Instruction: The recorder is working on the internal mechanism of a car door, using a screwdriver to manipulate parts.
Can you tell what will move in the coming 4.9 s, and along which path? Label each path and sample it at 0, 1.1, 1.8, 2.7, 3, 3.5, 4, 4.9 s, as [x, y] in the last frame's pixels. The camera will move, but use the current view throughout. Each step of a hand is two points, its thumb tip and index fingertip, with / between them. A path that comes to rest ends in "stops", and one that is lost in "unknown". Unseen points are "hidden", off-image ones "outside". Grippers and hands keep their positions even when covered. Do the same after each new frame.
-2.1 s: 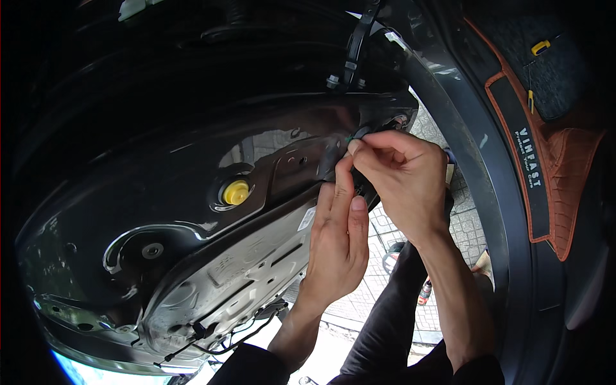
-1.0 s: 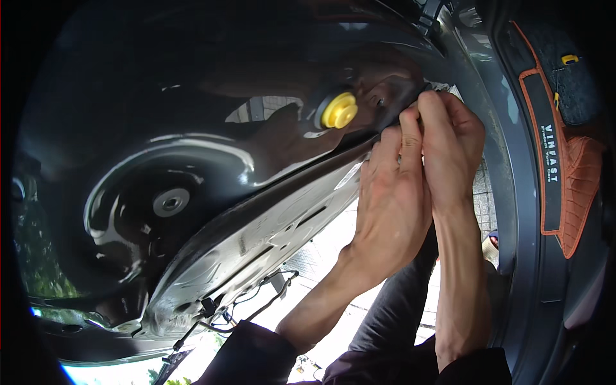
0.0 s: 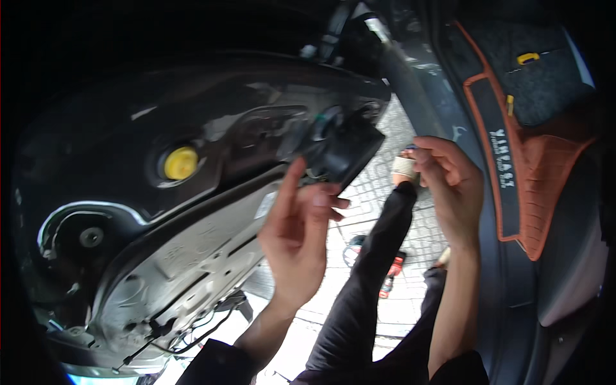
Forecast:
black rubber door seal end: [306, 142] [296, 141] [290, 146] [301, 139] [293, 141] [291, 142] [291, 148] [292, 150]
left hand: [322, 201]/[306, 164] [302, 189]/[309, 155] [287, 195]/[299, 162] [305, 214]/[288, 170] [307, 217]/[288, 171] [302, 231]/[276, 172] [283, 208]/[288, 174] [302, 206]/[293, 163]
right hand: [420, 155]/[417, 142] [313, 130]/[321, 108] [311, 142]/[315, 121] [297, 149]/[327, 109] [295, 153]/[320, 116] [301, 133]/[314, 116] [307, 133]/[310, 117] [317, 145]/[315, 124]

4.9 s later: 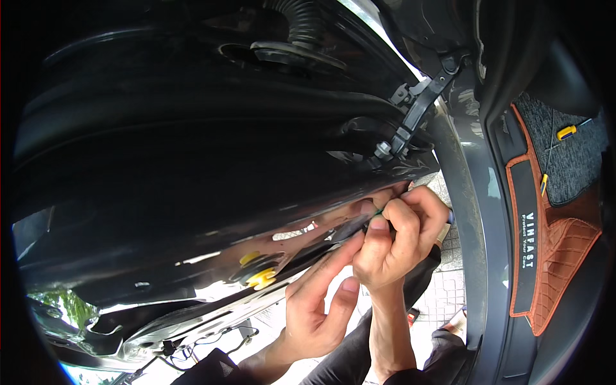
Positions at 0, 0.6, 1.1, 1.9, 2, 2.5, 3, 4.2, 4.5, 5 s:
long thin screwdriver with yellow handle: [546, 177] [546, 177] [546, 177] [546, 177] [546, 177] [546, 177] [546, 177] [546, 177] [552, 160] [558, 196]
black rubber door seal end: [352, 227] [347, 228] [348, 223] [356, 225] [357, 222] [373, 215] [373, 205] [371, 206] [396, 200] [380, 208]
left hand: [352, 283]/[351, 240] [362, 280]/[363, 225] [359, 276]/[367, 219] [372, 260]/[380, 227] [372, 249]/[388, 216] [375, 217]/[403, 209] [374, 208]/[405, 207] [368, 204]/[392, 213] [379, 203]/[390, 201] [384, 210]/[401, 211]
right hand: [377, 225]/[379, 206] [377, 224]/[381, 204] [378, 223]/[380, 204] [395, 220]/[390, 204] [399, 219]/[391, 203] [413, 215]/[399, 204] [413, 217]/[399, 198] [436, 234]/[420, 208] [552, 163]/[555, 162] [553, 207]/[552, 205]

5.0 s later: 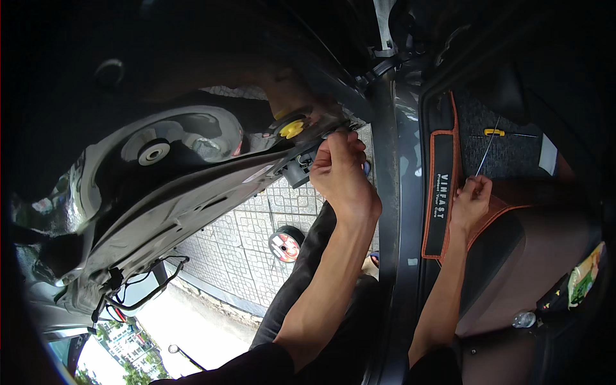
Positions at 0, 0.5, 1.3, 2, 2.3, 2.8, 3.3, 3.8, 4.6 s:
long thin screwdriver with yellow handle: [478, 173] [400, 197] [424, 179] [380, 182] [372, 180] [373, 179] [373, 178] [395, 181] [414, 134]
right hand: [472, 178]/[472, 178] [409, 212]/[410, 215] [440, 197]/[451, 215] [381, 191]/[381, 194] [373, 187]/[372, 190] [369, 183]/[368, 183] [379, 190]/[380, 192] [405, 201]/[413, 218] [438, 135]/[451, 133]

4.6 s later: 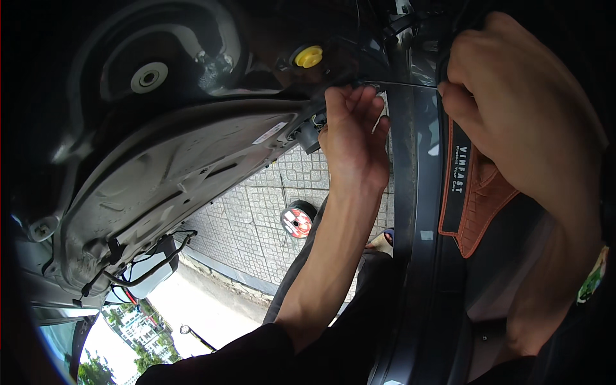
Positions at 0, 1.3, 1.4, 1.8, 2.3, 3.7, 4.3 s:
long thin screwdriver with yellow handle: [428, 88] outside outside [413, 32] [384, 15] outside [530, 190]
left hand: [341, 86]/[357, 88] [324, 77]/[338, 79] [322, 75]/[336, 80] [336, 68]/[353, 86] [333, 83]/[353, 100] [341, 103]/[356, 107] [358, 85]/[371, 99]
right hand: [454, 88]/[466, 88] [379, 50]/[378, 43] [376, 38]/[377, 32] [399, 3]/outside [391, 8]/outside [429, 17]/outside [530, 215]/[525, 218]

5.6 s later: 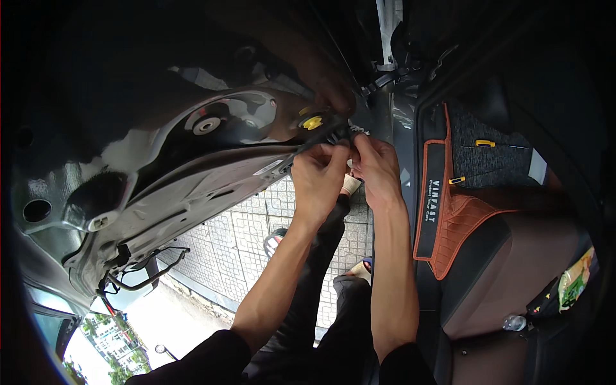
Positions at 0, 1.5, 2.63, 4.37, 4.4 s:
left hand: [344, 143]/[348, 160] [355, 156]/[352, 154] [343, 154]/[343, 155] [331, 203]/[337, 193] [318, 219]/[325, 209]
right hand: [353, 137]/[350, 152] [358, 138]/[363, 136] [357, 159]/[357, 140] [351, 132]/[359, 138] [354, 131]/[362, 137]

